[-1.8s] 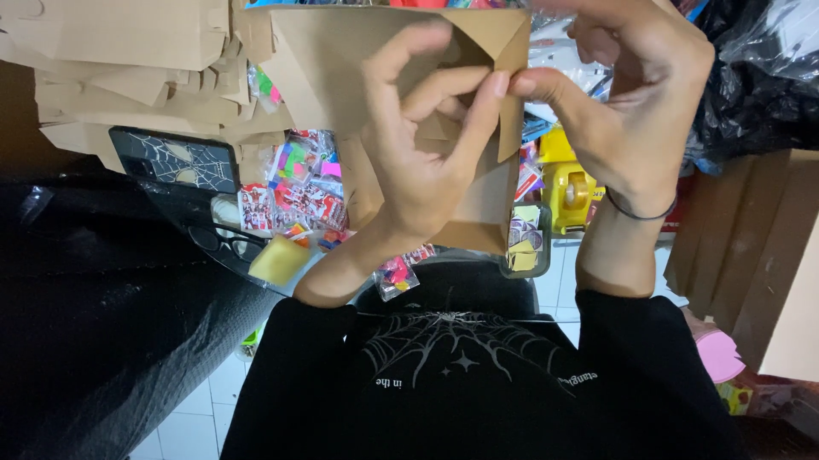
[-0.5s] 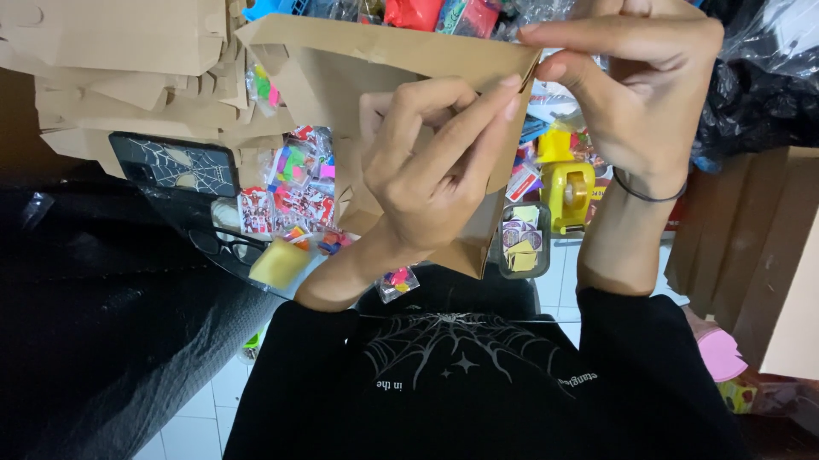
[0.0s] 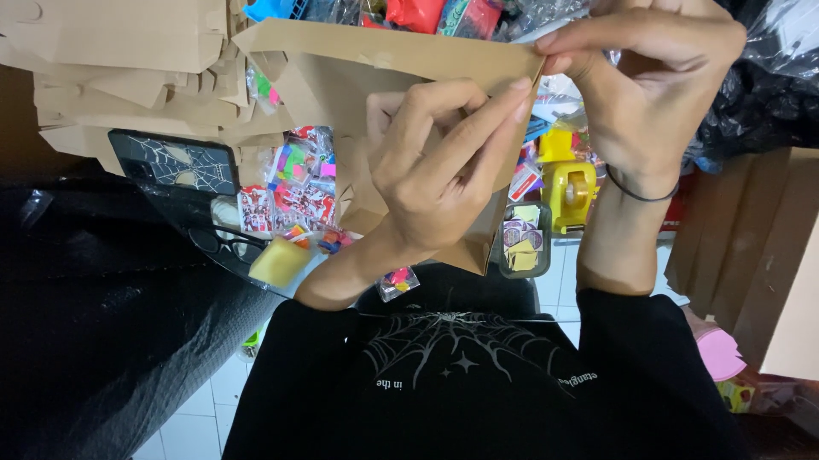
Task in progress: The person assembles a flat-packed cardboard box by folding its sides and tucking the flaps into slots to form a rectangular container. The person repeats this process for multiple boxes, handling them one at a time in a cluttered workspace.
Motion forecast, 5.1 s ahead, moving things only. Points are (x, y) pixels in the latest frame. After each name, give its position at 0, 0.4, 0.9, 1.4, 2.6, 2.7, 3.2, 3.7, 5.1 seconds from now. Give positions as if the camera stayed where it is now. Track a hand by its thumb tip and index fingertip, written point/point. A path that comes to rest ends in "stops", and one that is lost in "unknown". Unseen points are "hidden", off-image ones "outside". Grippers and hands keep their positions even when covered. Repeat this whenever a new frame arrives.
brown cardboard box with hinged lid: (403, 134) (404, 132) (403, 133) (404, 133) (467, 95) (466, 99) (478, 110) (520, 123) (523, 128)
left hand: (522, 87)/(523, 86) (522, 84)/(516, 82) (521, 87)/(520, 89) (522, 84)/(519, 83) (331, 14)/(353, 31) (321, 13)/(345, 32) (410, 58)/(401, 9) (475, 84)/(486, 35) (482, 70)/(472, 72)
right hand: (545, 28)/(541, 50) (538, 30)/(537, 49) (550, 50)/(539, 63) (551, 44)/(542, 56) outside outside (494, 124)/(492, 58) (542, 54)/(549, 54) (514, 60)/(535, 63)

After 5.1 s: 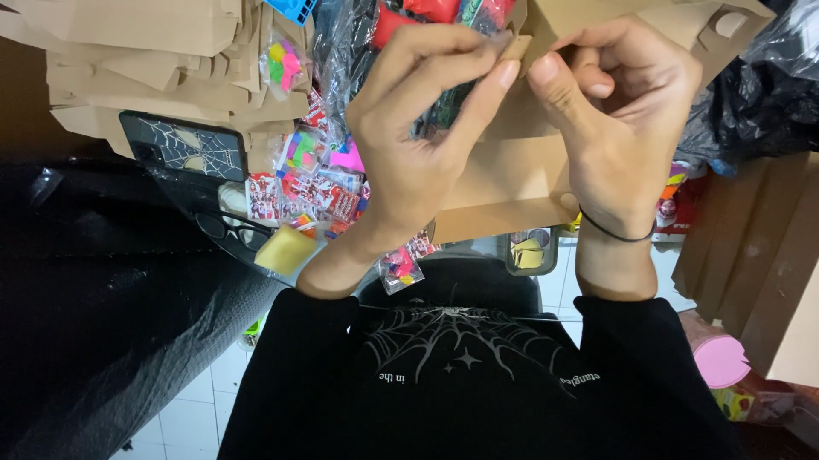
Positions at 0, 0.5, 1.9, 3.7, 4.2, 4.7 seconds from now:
brown cardboard box with hinged lid: (544, 121) (545, 118) (547, 125) hidden (447, 157) (458, 138)
left hand: (507, 60)/(498, 61) (514, 67)/(507, 57) (537, 95)/(523, 17) unknown
right hand: (537, 52)/(559, 56) (548, 59)/(563, 79) (531, 62)/(561, 98) unknown

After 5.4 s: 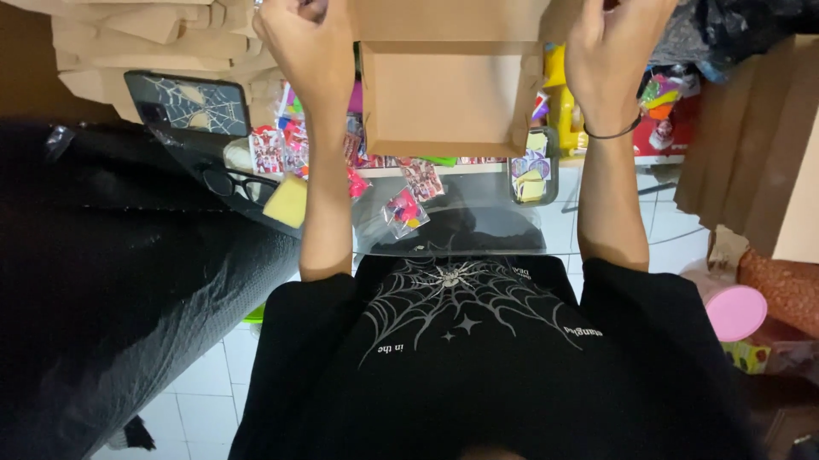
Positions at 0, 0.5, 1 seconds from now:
left hand: outside/(324, 25) (333, 37)/(317, 10) (470, 175)/(476, 164)
right hand: outside/(618, 10) (678, 74)/(666, 45) (671, 151)/(670, 127)

